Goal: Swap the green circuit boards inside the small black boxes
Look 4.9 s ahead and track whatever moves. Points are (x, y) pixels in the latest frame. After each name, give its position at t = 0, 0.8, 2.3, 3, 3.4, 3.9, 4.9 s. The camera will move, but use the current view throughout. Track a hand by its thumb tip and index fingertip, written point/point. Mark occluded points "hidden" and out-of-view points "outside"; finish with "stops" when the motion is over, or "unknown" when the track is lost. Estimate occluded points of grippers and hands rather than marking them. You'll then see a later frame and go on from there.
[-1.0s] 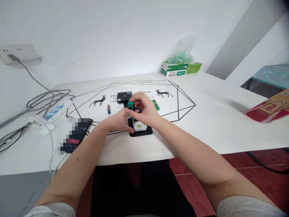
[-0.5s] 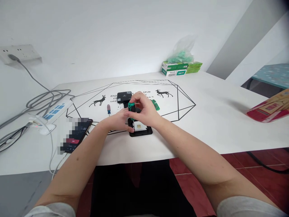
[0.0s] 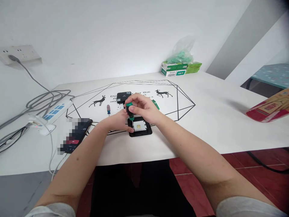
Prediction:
green and black screwdriver: (131, 113) (133, 111) (133, 110) (133, 109) (133, 108) (133, 108) (135, 104)
left hand: (134, 132)/(136, 115) (134, 132)/(137, 114) (134, 132)/(138, 114) (134, 131)/(136, 117) (133, 131)/(136, 115) (134, 131)/(136, 115) (135, 129)/(135, 124)
right hand: (129, 108)/(127, 104) (128, 108)/(133, 100) (136, 102)/(128, 101) (136, 103)/(129, 98) (128, 108)/(131, 98) (127, 109)/(129, 98) (132, 101)/(134, 92)

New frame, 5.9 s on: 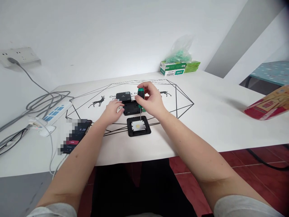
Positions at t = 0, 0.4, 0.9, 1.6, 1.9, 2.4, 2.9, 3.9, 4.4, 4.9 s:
green and black screwdriver: (141, 101) (139, 105) (139, 105) (138, 104) (138, 106) (138, 107) (140, 105) stops
left hand: (123, 109)/(125, 107) (136, 135)/(131, 125) (134, 134)/(128, 125) (132, 134)/(127, 125) (133, 133)/(132, 119) (134, 133)/(134, 114) stops
right hand: (137, 97)/(138, 89) (136, 104)/(134, 97) (135, 104)/(134, 97) (135, 102)/(135, 96) (130, 104)/(134, 98) (139, 95)/(134, 97) (139, 93)/(136, 95) (139, 93)/(137, 96) (139, 95)/(135, 94) (138, 98)/(136, 94)

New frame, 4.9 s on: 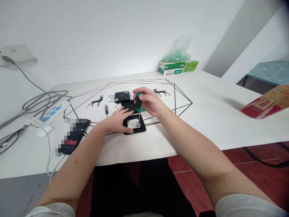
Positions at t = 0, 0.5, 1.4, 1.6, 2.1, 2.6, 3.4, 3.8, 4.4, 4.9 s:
green and black screwdriver: (139, 104) (139, 104) (139, 104) (139, 103) (139, 103) (137, 102) (143, 94) (150, 92) (161, 97) (159, 102)
right hand: (137, 97)/(135, 93) (136, 97)/(136, 90) (137, 90)/(136, 92) (135, 96)/(136, 89) (132, 97)/(134, 90) (131, 97)/(132, 89) (142, 84)/(146, 81) (149, 82)/(154, 81) (158, 92)/(158, 90) (154, 100)/(155, 98)

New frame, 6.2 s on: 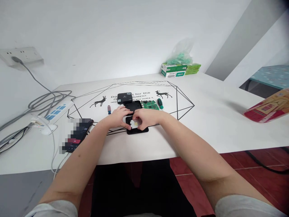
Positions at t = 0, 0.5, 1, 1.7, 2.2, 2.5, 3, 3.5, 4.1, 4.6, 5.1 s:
silver metal plate with yellow pad: (136, 124) (153, 121) stops
green circuit board: (150, 105) (150, 105) (148, 107) (147, 99) (148, 98) (142, 96) (131, 103) (132, 101) (133, 106) stops
left hand: (131, 129)/(134, 113) (131, 129)/(133, 114) (133, 124)/(133, 117) (129, 115)/(130, 112) (129, 115)/(129, 110) (128, 111)/(127, 105) (124, 107)/(126, 104) (122, 105)/(124, 105) (127, 110)/(128, 108) (128, 112)/(128, 112) (129, 113)/(128, 113)
right hand: (141, 129)/(138, 125) (158, 124)/(153, 119) (152, 113)/(149, 114) (150, 95)/(147, 94) (154, 97)/(150, 94) (148, 95)/(145, 95) (137, 103)/(133, 105) (137, 98)/(139, 100) (139, 109)/(142, 108) (139, 111)/(142, 109) (139, 111)/(141, 110)

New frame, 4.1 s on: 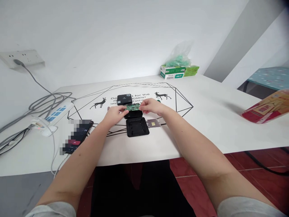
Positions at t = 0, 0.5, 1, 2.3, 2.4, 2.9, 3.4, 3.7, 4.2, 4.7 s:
silver metal plate with yellow pad: (153, 123) (153, 123) (153, 123) (153, 123) (153, 123) (153, 123) (153, 123) (153, 123) (152, 121) (150, 114)
left hand: (127, 111)/(128, 110) (128, 113)/(128, 113) (129, 114)/(128, 114) (128, 114)/(128, 114) (128, 114)/(127, 114) (128, 115)/(127, 115) (128, 116)/(129, 117) (129, 116)/(130, 114) (130, 122)/(130, 109) (130, 125)/(129, 111)
right hand: (139, 110)/(141, 109) (139, 112)/(142, 111) (139, 113)/(141, 111) (139, 112)/(141, 111) (139, 112)/(141, 111) (140, 114)/(142, 111) (151, 127)/(150, 118) (155, 129)/(154, 122) (155, 128)/(149, 118) (148, 112)/(148, 112)

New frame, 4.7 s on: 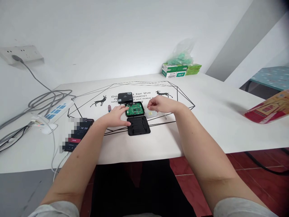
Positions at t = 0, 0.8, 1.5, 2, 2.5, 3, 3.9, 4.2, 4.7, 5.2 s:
green and black screwdriver: (161, 103) (161, 103) (148, 100) (139, 98) (132, 105) (135, 100) (140, 96) (134, 98) (131, 103) (130, 105)
silver metal plate with yellow pad: (151, 113) (138, 125) stops
left hand: (131, 124)/(129, 109) (132, 128)/(131, 111) (114, 110)/(116, 108) (115, 111)/(118, 109) (116, 111)/(117, 110) (117, 107)/(118, 105) (125, 111)/(126, 114) (131, 119)/(129, 122) (130, 122)/(133, 125) (129, 122)/(130, 126)
right hand: (149, 110)/(149, 111) (137, 122)/(139, 122) unknown

